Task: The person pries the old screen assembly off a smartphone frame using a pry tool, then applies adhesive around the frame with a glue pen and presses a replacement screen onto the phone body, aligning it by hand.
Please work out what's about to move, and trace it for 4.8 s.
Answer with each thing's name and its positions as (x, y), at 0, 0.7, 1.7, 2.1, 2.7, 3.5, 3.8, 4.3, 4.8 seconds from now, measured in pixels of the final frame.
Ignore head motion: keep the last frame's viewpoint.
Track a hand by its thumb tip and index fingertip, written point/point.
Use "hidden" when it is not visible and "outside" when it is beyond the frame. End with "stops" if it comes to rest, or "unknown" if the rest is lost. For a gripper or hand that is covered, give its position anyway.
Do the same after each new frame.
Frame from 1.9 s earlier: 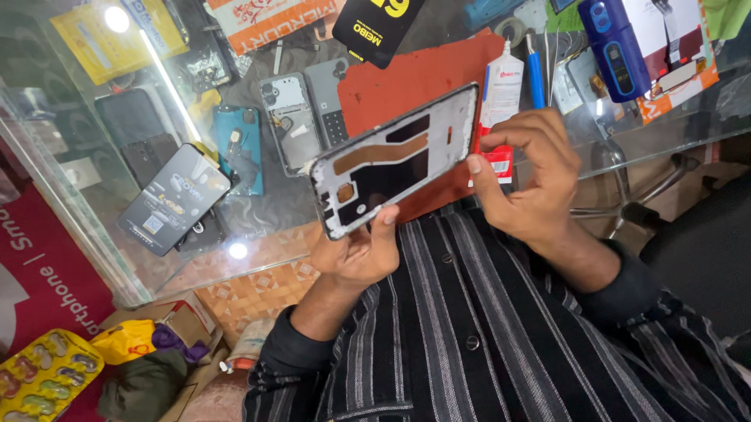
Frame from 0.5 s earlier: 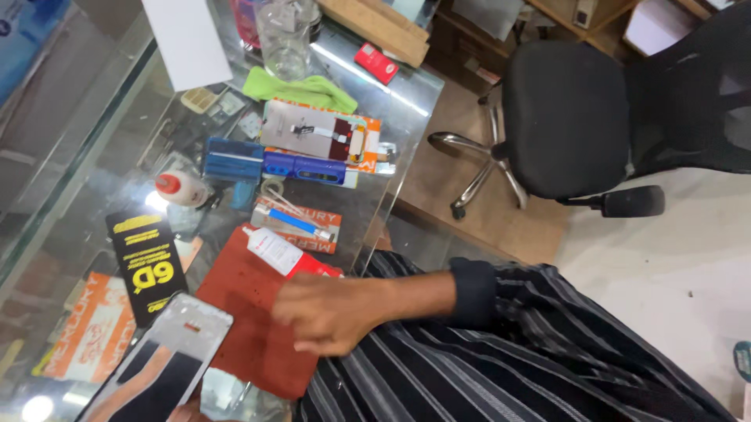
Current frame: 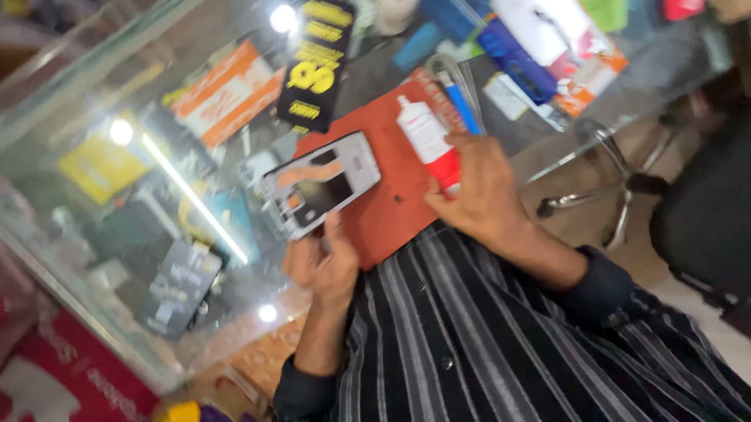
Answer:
silver smartphone frame: (323, 184) (345, 176) (351, 175) (351, 174) (341, 180) (366, 196) (370, 182) (382, 172) (390, 171)
red and white glue tube: (431, 143) (457, 166) (451, 198) (455, 202) (491, 161) (495, 132) (490, 134) (450, 143) (432, 148)
left hand: (329, 213)/(314, 205) (360, 204)/(345, 196) (369, 200)/(353, 194) (371, 200)/(351, 193) (334, 205)/(266, 182) (290, 178)/(335, 176) (316, 198)/(334, 183) (362, 177)/(363, 164) (384, 176)/(377, 153)
right hand: (435, 181)/(450, 141) (469, 192)/(468, 132) (475, 214)/(467, 178) (480, 217)/(472, 184) (507, 179)/(510, 140) (526, 139)/(487, 108) (521, 139)/(487, 111) (462, 159)/(456, 121) (452, 166)/(448, 128)

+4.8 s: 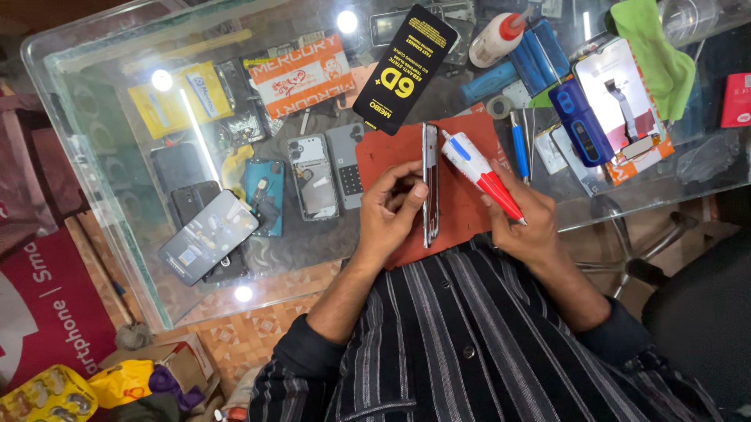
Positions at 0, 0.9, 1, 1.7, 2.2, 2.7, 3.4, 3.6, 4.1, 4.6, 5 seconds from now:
red and white glue tube: (481, 175) (481, 181) (481, 182) (482, 197) (483, 209) (483, 219) (484, 229) (484, 232) (485, 239) (488, 247) (490, 253)
right hand: (488, 197)/(495, 161) (491, 200)/(492, 169) (491, 201)/(493, 171) (493, 217)/(494, 187) (495, 226)/(495, 198) (498, 237)/(496, 208) (498, 247)/(496, 218) (499, 249)/(497, 219) (501, 256)/(499, 226) (503, 264)/(500, 234) (505, 268)/(500, 241)

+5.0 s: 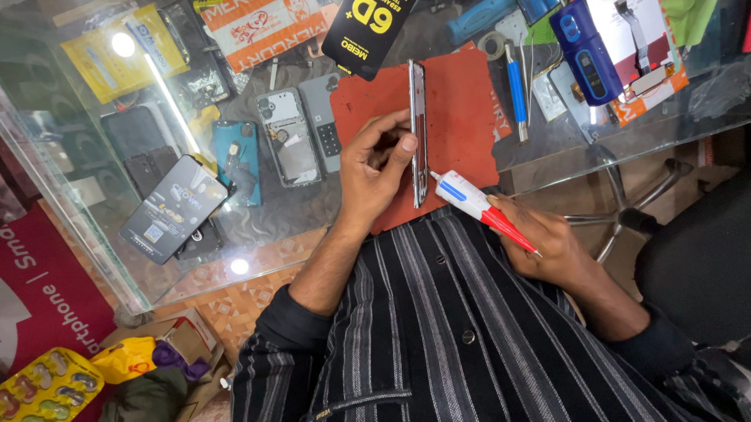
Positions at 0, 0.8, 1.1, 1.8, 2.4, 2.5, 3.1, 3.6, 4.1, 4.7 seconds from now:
silver smartphone frame: (418, 134) (418, 133) (418, 134) (393, 114) stops
red and white glue tube: (483, 211) (485, 220) (487, 222) (498, 200) (486, 208) (485, 208) (489, 207) (490, 206) stops
left hand: (414, 140)/(410, 112) (413, 141)/(409, 113) (413, 141)/(409, 113) (366, 131)/(370, 113) stops
right hand: (500, 226)/(494, 198) (503, 235)/(496, 204) (507, 237)/(495, 206) (506, 219)/(513, 184) (492, 226)/(502, 194) (492, 225)/(502, 194) (496, 224)/(504, 193) stops

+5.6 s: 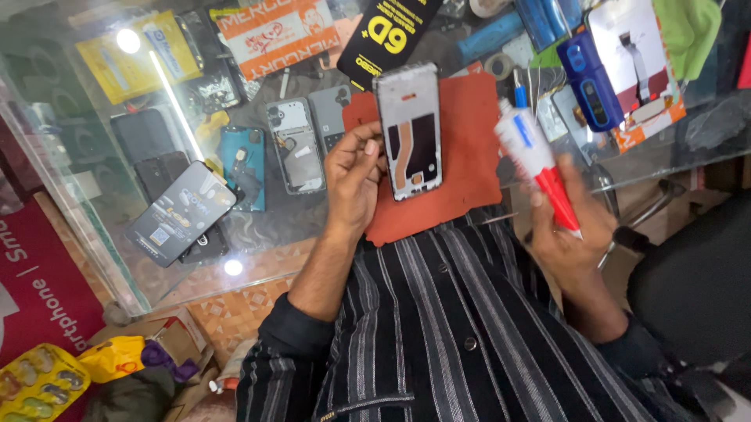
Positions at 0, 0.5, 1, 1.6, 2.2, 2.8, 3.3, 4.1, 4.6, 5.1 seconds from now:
silver smartphone frame: (411, 130) (404, 158) (422, 144) stops
red and white glue tube: (537, 166) (484, 125) (497, 126) (497, 126) (497, 126) (497, 126) (497, 126) (514, 93) (524, 100) (524, 100)
replacement screen with flex cable: (632, 59) (632, 59) (632, 59) (632, 59) (674, 56) (750, 51) (508, 311) (411, 243) (417, 240) (406, 228)
red protective film: (643, 89) (643, 89) (643, 89) (643, 89) (657, 92) (717, 82) (526, 238) (416, 198) (397, 193) (397, 179)
left hand: (373, 143)/(385, 125) (380, 144)/(383, 120) (353, 151)/(352, 130) (323, 197)/(325, 201) (345, 198)/(343, 192) (351, 196)/(348, 190) (401, 172)/(470, 180) (403, 184)/(409, 147) (357, 145)/(418, 134) (361, 129)/(406, 128)
right hand: (534, 194)/(553, 164) (475, 181)/(474, 133) (642, 113)/(645, 97) (635, 125)/(685, 92) (607, 115)/(675, 71) (727, 80)/outside (514, 192)/(499, 184) (497, 129)/(514, 82) (418, 205)/(414, 162) (457, 242)/(440, 184)

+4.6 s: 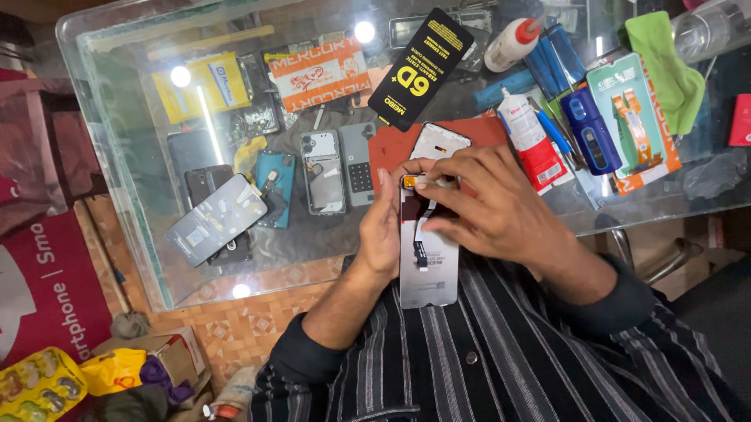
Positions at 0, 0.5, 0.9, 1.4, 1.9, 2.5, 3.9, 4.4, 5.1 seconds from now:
replacement screen with flex cable: (428, 243) (424, 236) (479, 164) (492, 140) (438, 245) (439, 238) (447, 248) stops
red protective film: (413, 207) (417, 196) (420, 197) (425, 198) (430, 199) (443, 203) (441, 209) (436, 207) (435, 195)
left hand: (379, 170)/(434, 165) (384, 157)/(424, 159) (395, 162)/(437, 179) (395, 179)/(468, 185) (399, 191)/(445, 153) (419, 153)/(466, 165) (386, 158)/(470, 165) (378, 160)/(468, 163) (379, 160)/(467, 161)
right hand: (431, 226)/(429, 187) (465, 263)/(451, 207) (505, 165)/(506, 153) (540, 118)/(523, 99) (472, 288)/(449, 281) (480, 243)/(457, 177) (434, 227)/(438, 187) (431, 226)/(432, 191) (432, 229)/(435, 212)

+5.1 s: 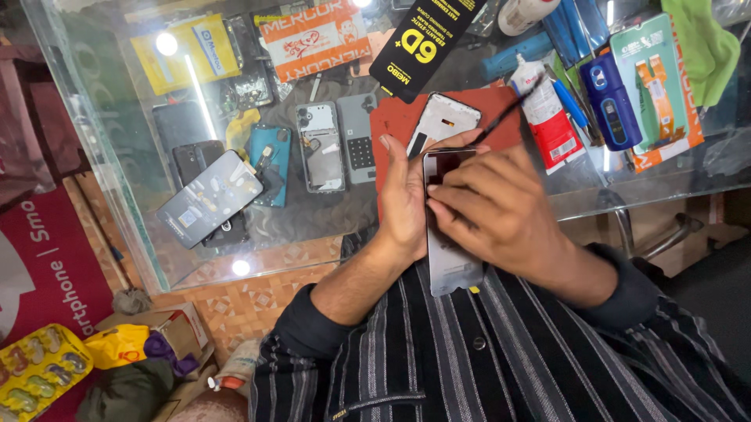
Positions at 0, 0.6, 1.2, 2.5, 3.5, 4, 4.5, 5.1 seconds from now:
replacement screen with flex cable: (452, 229) (465, 230) (459, 223) (459, 232) (472, 239) (474, 241) (467, 236) (473, 247)
red protective film: (441, 173) (467, 179) (468, 167) (569, 211) hidden hidden hidden hidden
left hand: (381, 136)/(475, 136) (452, 145)/(487, 138) (431, 145)/(467, 144) (427, 131)/(486, 134) (446, 146)/(491, 149) (451, 147)/(495, 157) (425, 134)/(493, 146) (452, 157)/(516, 160)
right hand: (437, 209)/(441, 191) (483, 156)/(503, 151) (485, 151)/(504, 146) (589, 190)/(589, 187) (489, 160)/(504, 152) (489, 163)/(509, 164) (500, 243)/(517, 236) (499, 198)/(532, 183)

